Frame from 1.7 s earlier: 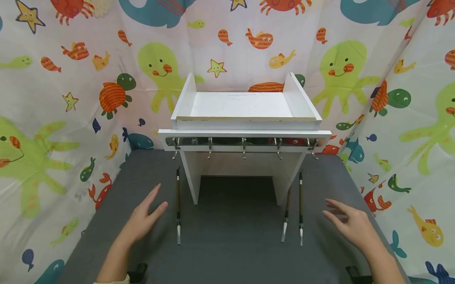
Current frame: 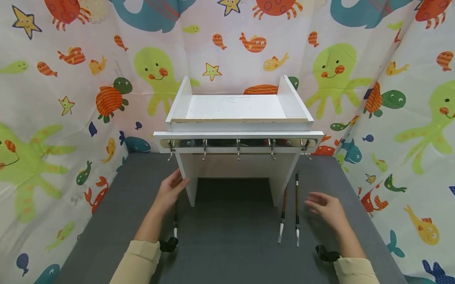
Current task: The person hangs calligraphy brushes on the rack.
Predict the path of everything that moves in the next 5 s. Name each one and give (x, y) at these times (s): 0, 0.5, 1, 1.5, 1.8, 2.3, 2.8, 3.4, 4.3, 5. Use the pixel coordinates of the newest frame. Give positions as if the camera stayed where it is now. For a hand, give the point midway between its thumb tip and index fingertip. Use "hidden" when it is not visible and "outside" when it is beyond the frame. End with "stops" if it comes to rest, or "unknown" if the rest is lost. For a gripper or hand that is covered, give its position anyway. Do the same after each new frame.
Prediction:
brown calligraphy brush with black ends: (297, 207) (297, 207) (297, 207) (298, 206) (301, 205) (310, 195) (314, 194) (308, 194) (275, 206) (274, 207)
right hand: (307, 196) (302, 197) (299, 199) (300, 202) (302, 200) (308, 190) (310, 192) (303, 195) (273, 210) (271, 209)

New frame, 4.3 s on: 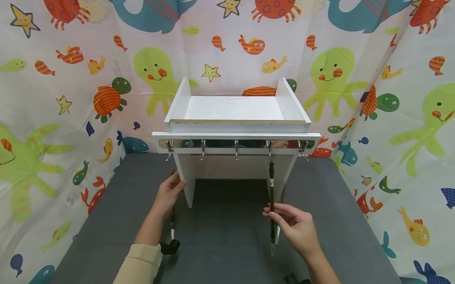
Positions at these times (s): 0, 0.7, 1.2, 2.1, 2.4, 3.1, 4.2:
brown calligraphy brush with black ends: (272, 207) (271, 207) (266, 196) (262, 184) stops
reddish-brown calligraphy brush: (283, 199) (283, 199) (283, 199) (283, 199) (283, 199) (283, 199) (282, 211)
right hand: (271, 210) (269, 210) (265, 200) (278, 192) (291, 189) (287, 196) (286, 206)

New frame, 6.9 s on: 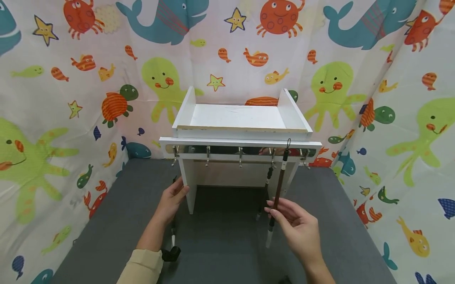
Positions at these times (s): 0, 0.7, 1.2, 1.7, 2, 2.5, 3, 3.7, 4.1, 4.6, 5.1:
reddish-brown calligraphy brush: (277, 199) (249, 211) (245, 215) (244, 215) (241, 211) (239, 197) (237, 192) stops
left hand: (191, 180) (191, 180) (190, 180) (191, 180) (191, 180) (190, 180) (190, 181) (180, 187) (174, 199) (177, 203) (176, 204)
right hand: (273, 205) (248, 220) (244, 222) (243, 221) (240, 216) (240, 205) (273, 197) (288, 182) (287, 182) (281, 184) (281, 185)

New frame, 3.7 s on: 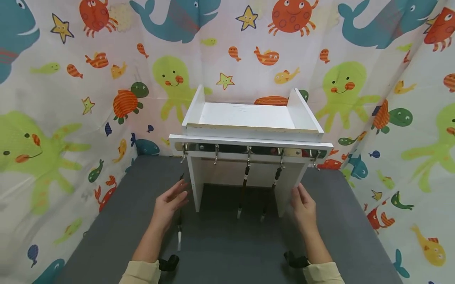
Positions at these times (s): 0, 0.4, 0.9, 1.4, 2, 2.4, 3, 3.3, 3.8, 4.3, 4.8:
brown calligraphy brush with black ends: (181, 212) (181, 212) (181, 209) (181, 207) (181, 208) (173, 198) (169, 194) (166, 197) (188, 201) (203, 204) (213, 205)
left hand: (187, 185) (181, 196) (184, 200) (183, 201) (181, 202) (183, 199) (180, 197) (178, 200) (192, 208) (207, 213) (212, 215)

